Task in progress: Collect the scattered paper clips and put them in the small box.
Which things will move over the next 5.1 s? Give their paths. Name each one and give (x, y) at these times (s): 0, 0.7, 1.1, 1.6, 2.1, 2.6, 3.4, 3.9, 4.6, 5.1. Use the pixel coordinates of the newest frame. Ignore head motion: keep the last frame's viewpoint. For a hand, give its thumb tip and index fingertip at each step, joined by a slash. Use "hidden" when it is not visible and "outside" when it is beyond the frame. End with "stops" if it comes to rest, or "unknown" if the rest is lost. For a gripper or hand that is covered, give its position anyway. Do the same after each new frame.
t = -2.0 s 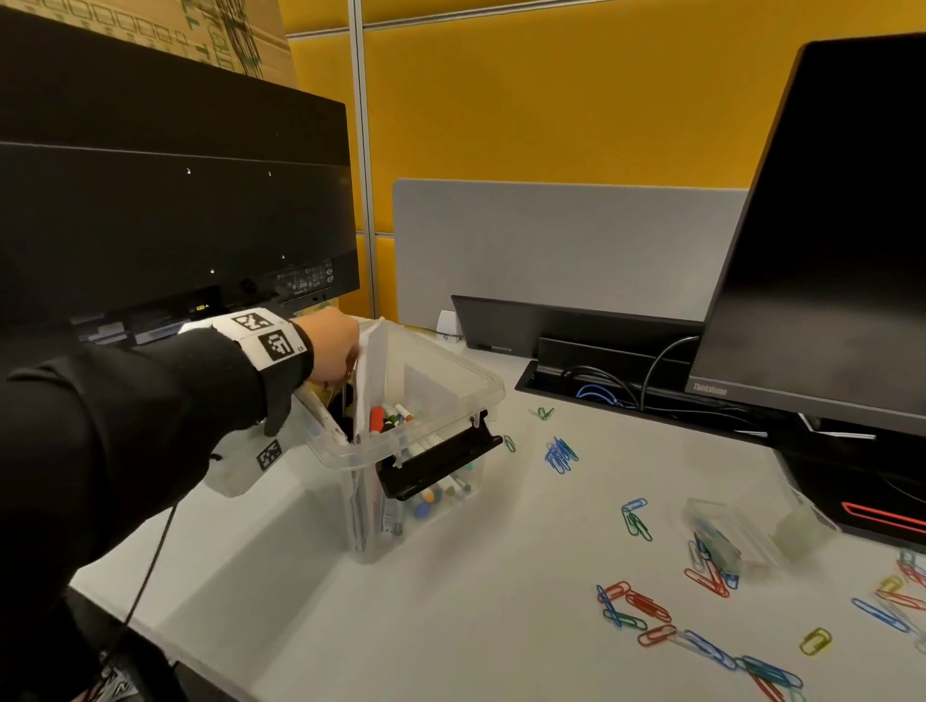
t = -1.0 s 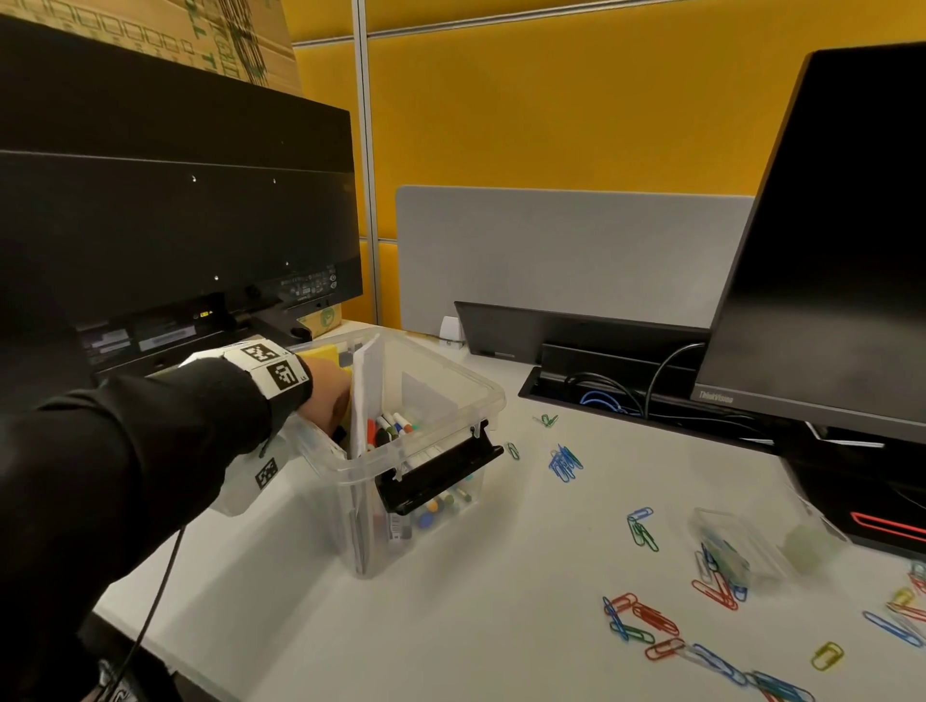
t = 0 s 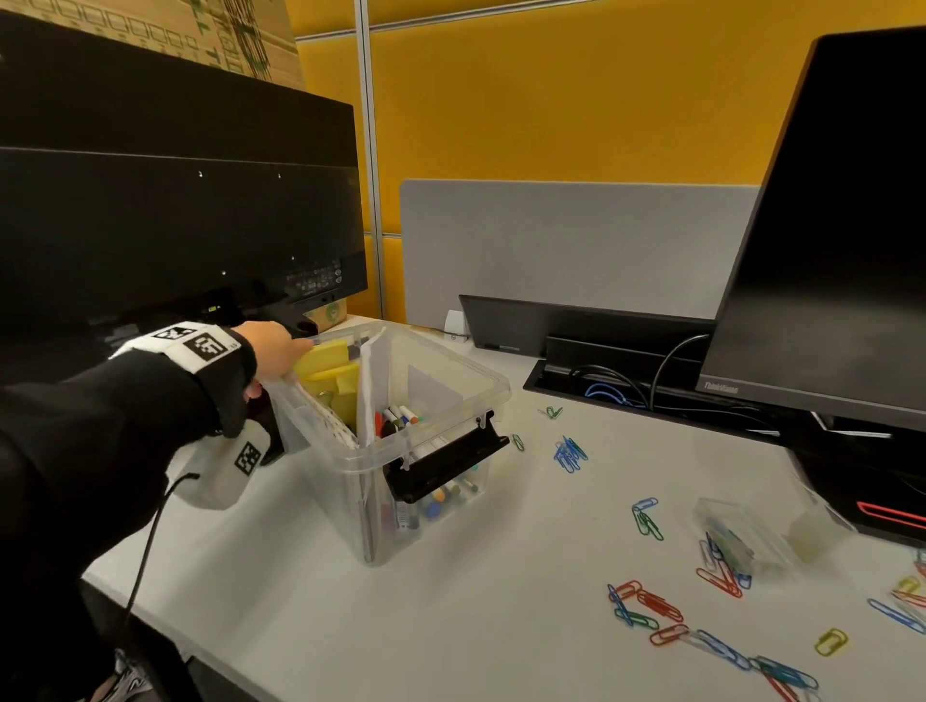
bunch of colored paper clips: (693, 609) (693, 609) (693, 609) (785, 647) (772, 618) (725, 588) (725, 588) (726, 586) (758, 599) (784, 617)

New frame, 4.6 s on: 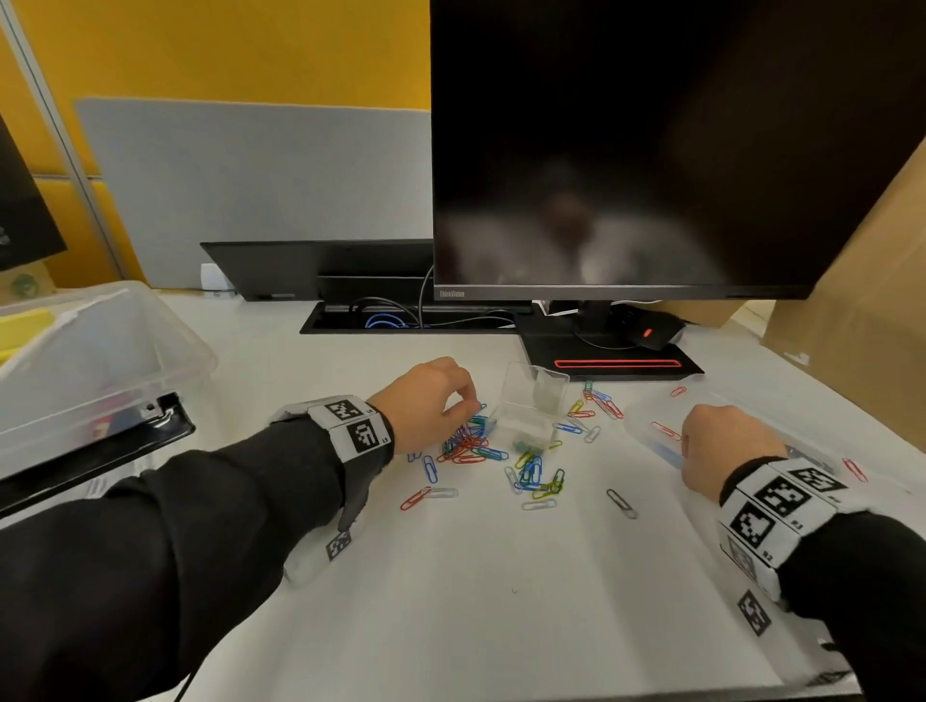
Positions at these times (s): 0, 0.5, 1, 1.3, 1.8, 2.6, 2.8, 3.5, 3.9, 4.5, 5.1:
small clear hinged box: (528, 410) (528, 410) (528, 410) (528, 410) (528, 410) (528, 410) (528, 410) (528, 410) (531, 402) (493, 398) (450, 372)
clear storage box lid with handle: (774, 446) (798, 374) (795, 336) (832, 371) (824, 472) (791, 459) stops
bunch of colored paper clips: (475, 447) (487, 453) (488, 452) (489, 454) (490, 453) (479, 442) (479, 442) (508, 460) (493, 455) stops
red paper clip: (855, 470) (835, 322) (573, 477) stops
blue paper clip: (667, 454) (681, 443) (694, 432) (702, 425) (700, 445) (700, 448) (701, 448) (671, 501) (601, 484) stops
left hand: (476, 399)/(475, 396) (496, 405)/(493, 401) (492, 405)/(490, 405) (494, 408)/(494, 406) (501, 419)/(502, 417) (637, 653)/(658, 647) (603, 532)/(618, 538) (480, 429)/(490, 432) (513, 388)/(524, 340) (471, 359)/(493, 342) (409, 345)/(428, 322)
right hand: (699, 455)/(691, 443) (696, 449)/(673, 436) (773, 503)/(740, 477) (742, 433)/(723, 432) (713, 467)/(700, 449) (711, 455)/(708, 459) (712, 451)/(721, 469) (676, 494)/(679, 501) (640, 424)/(632, 395) (611, 398)/(595, 378) (594, 406)/(576, 386)

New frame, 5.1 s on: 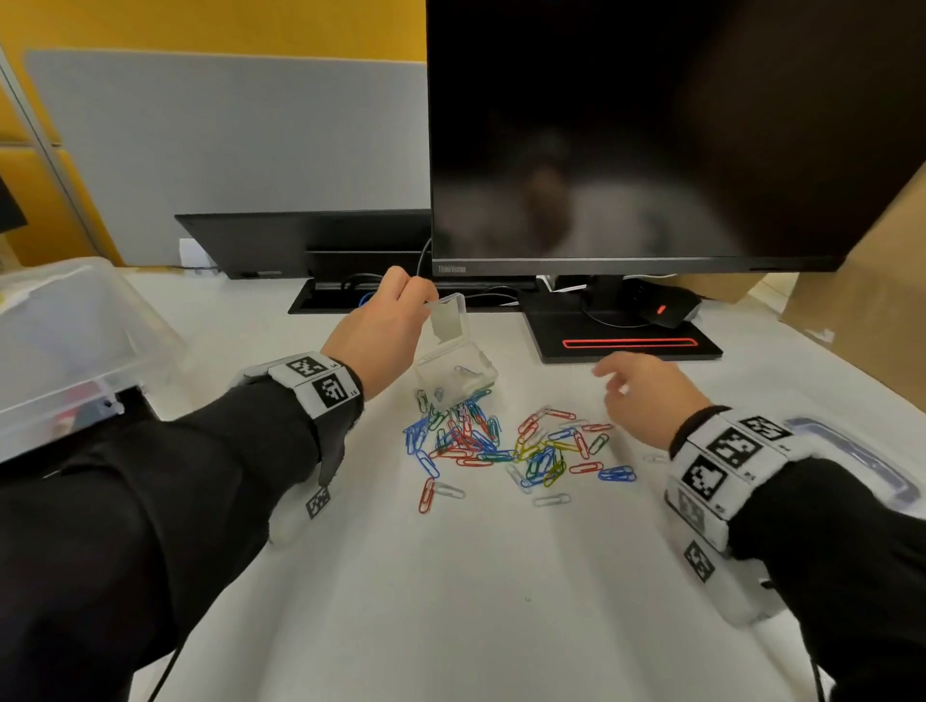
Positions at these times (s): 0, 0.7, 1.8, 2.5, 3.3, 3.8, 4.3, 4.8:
small clear hinged box: (451, 355) (477, 360) (644, 358) (629, 355) (592, 340) (585, 341) (571, 351) (573, 361)
bunch of colored paper clips: (498, 441) (498, 441) (523, 454) (515, 452) (498, 460) (454, 472) (447, 441) (450, 452)
left hand: (406, 324)/(426, 300) (438, 311)/(448, 295) (579, 420)/(575, 383) (586, 519)/(599, 498) (561, 475)/(567, 420) (542, 481)/(561, 428) (464, 479)/(463, 387) (460, 455)/(466, 430)
right hand: (609, 389)/(589, 367) (532, 359)/(523, 357) (666, 380)/(662, 332) (648, 376)/(647, 326) (612, 363)/(613, 311) (604, 362)/(604, 312) (593, 364)/(591, 319) (592, 374)/(591, 330)

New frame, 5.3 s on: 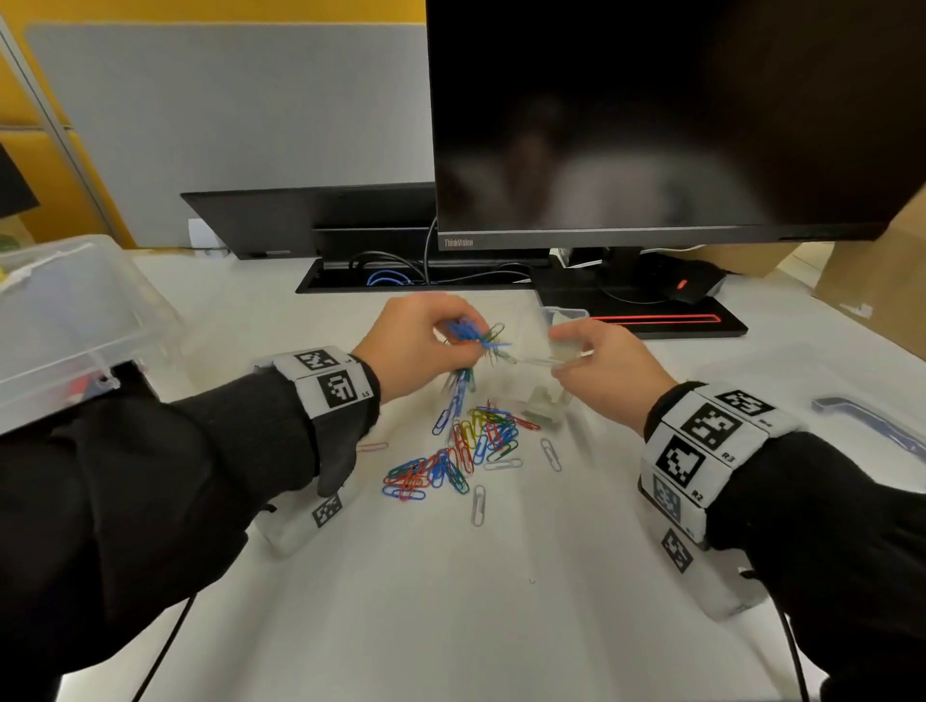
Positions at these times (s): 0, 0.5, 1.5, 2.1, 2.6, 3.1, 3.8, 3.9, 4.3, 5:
small clear hinged box: (538, 371) (530, 375) (569, 335) (573, 354) (571, 380) (565, 382) (547, 391) (544, 391) (535, 404) (532, 390)
bunch of colored paper clips: (463, 427) (469, 443) (469, 443) (472, 465) (454, 444) (466, 439) (464, 440) (478, 419) (529, 402) (528, 409)
left hand: (481, 345)/(489, 330) (515, 345)/(546, 336) (503, 344)/(502, 336) (549, 483)/(562, 455) (428, 493)/(405, 404) (479, 437)/(480, 363) (482, 440)/(501, 433) (487, 416)/(506, 411) (553, 366)/(569, 360) (495, 392)/(538, 368)
right hand: (559, 368)/(548, 327) (548, 370)/(534, 328) (595, 336)/(607, 290) (599, 351)/(601, 308) (594, 379)/(601, 343) (589, 389)/(589, 349) (578, 399)/(556, 357) (578, 399)/(554, 358) (559, 405)/(543, 365) (558, 399)/(538, 356)

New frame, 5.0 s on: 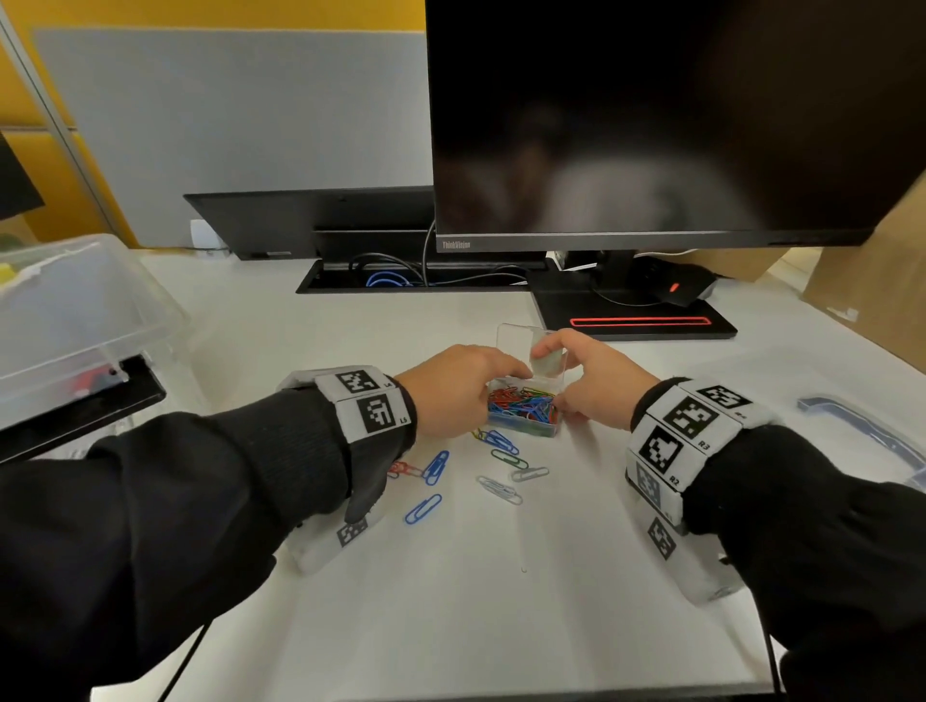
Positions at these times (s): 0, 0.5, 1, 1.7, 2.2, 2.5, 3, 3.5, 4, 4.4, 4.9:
small clear hinged box: (527, 388) (517, 402) (510, 402) (528, 403) (533, 403) (562, 399) (549, 404) (550, 405) (546, 408) (540, 426) (538, 416)
bunch of colored paper clips: (522, 407) (524, 417) (511, 420) (525, 420) (526, 420) (558, 417) (544, 419) (543, 420) (540, 424) (536, 434) (534, 427)
left hand: (490, 390)/(533, 367) (510, 395)/(516, 379) (513, 345)/(513, 342) (498, 342)/(516, 343) (470, 388)/(499, 394) (529, 472)/(547, 452) (464, 429)/(476, 399) (430, 534)/(467, 444) (445, 422)/(458, 413) (551, 408)/(561, 388) (531, 391)/(549, 392)
right hand: (551, 397)/(532, 356) (604, 402)/(628, 419) (628, 506)/(649, 498) (538, 395)/(540, 395) (555, 406)/(548, 379) (588, 391)/(575, 374) (589, 392)/(570, 377) (591, 392)/(569, 379) (585, 394)/(562, 384) (583, 398)/(557, 386) (580, 417)/(546, 387)

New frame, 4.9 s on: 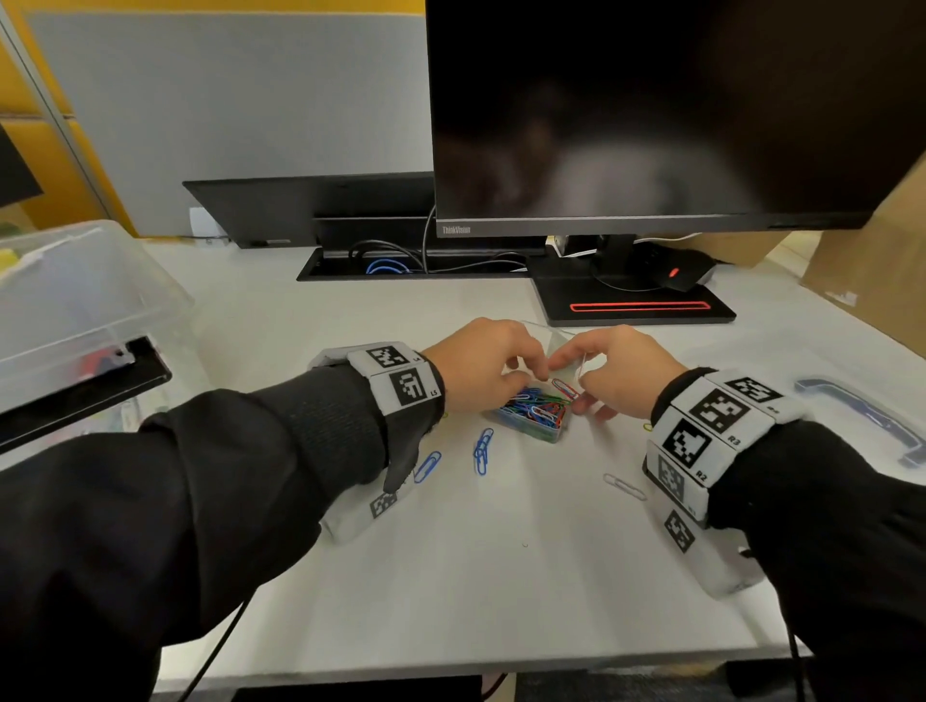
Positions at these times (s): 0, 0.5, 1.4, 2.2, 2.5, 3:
left hand: (532, 374)/(549, 375) (530, 375)/(557, 385) (557, 494)/(557, 495) (480, 430)/(499, 424) (451, 431)/(469, 427) (424, 451)/(446, 429)
right hand: (580, 399)/(546, 370) (576, 397)/(542, 366) (632, 446)/(661, 439) (548, 372)/(545, 365) (551, 407)/(543, 378) (558, 404)/(543, 362)

